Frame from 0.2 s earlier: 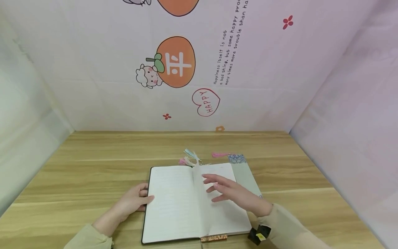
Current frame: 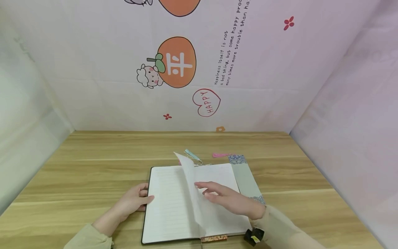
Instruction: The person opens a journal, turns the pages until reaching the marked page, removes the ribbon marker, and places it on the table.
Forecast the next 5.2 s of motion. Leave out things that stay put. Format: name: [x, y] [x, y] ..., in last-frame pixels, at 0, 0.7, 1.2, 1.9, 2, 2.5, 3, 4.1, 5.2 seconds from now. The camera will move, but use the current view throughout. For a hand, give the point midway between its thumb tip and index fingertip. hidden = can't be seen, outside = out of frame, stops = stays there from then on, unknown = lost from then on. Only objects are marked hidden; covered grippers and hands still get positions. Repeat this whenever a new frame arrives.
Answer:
right hand: [203, 189] [191, 218] [191, 220] [207, 204] [208, 203] [216, 186] [217, 178] [218, 182] [218, 176]

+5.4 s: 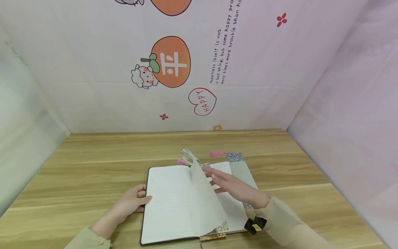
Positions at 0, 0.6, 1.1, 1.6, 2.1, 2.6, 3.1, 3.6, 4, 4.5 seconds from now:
cream bookmark with patterned ends: [221, 226] [221, 226] [221, 226] [221, 226] [221, 226] [221, 226] [221, 226] [207, 195] stops
right hand: [209, 172] [186, 207] [185, 213] [185, 214] [193, 193] [218, 170] [220, 171] [216, 174] [214, 178] [211, 180]

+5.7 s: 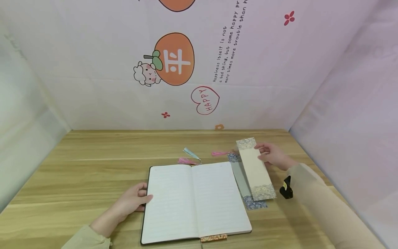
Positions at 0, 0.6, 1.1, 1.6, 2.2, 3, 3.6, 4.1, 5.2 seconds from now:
cream bookmark with patterned ends: [255, 169] [267, 176] [265, 176] stops
right hand: [259, 153] [270, 162] [266, 164] [263, 160] [229, 171] [217, 175] [217, 175] [219, 181] [201, 176]

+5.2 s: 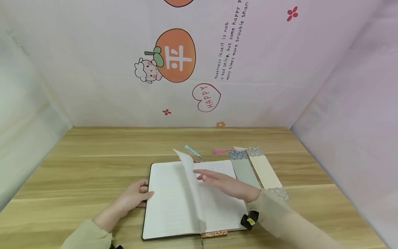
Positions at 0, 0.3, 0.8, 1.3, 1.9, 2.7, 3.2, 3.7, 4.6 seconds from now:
right hand: [202, 173] [192, 190] [191, 208] [202, 201] [219, 174] [221, 175] [222, 185] [214, 168] [185, 211]

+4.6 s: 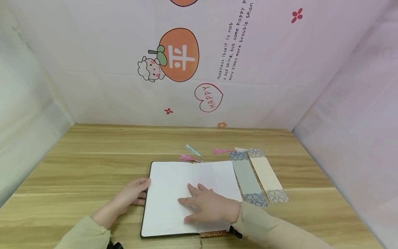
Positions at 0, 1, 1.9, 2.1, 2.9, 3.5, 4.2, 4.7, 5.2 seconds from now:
red bookmark with gold ends: [213, 234] [213, 234] [213, 234] [213, 234] [213, 234] [213, 234] [213, 234] [213, 234] [207, 196]
right hand: [185, 210] [217, 180] [220, 175] [224, 174] [221, 164] [194, 189] [186, 213] [199, 184] [217, 172]

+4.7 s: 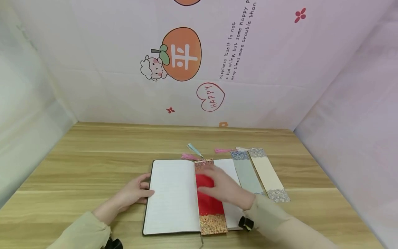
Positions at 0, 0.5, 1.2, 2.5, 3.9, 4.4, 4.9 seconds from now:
red bookmark with gold ends: [209, 196] [209, 195] [209, 196] [258, 157] [286, 170] stops
right hand: [201, 183] [218, 172] [215, 181] [264, 146] [291, 163] [248, 159] [218, 172]

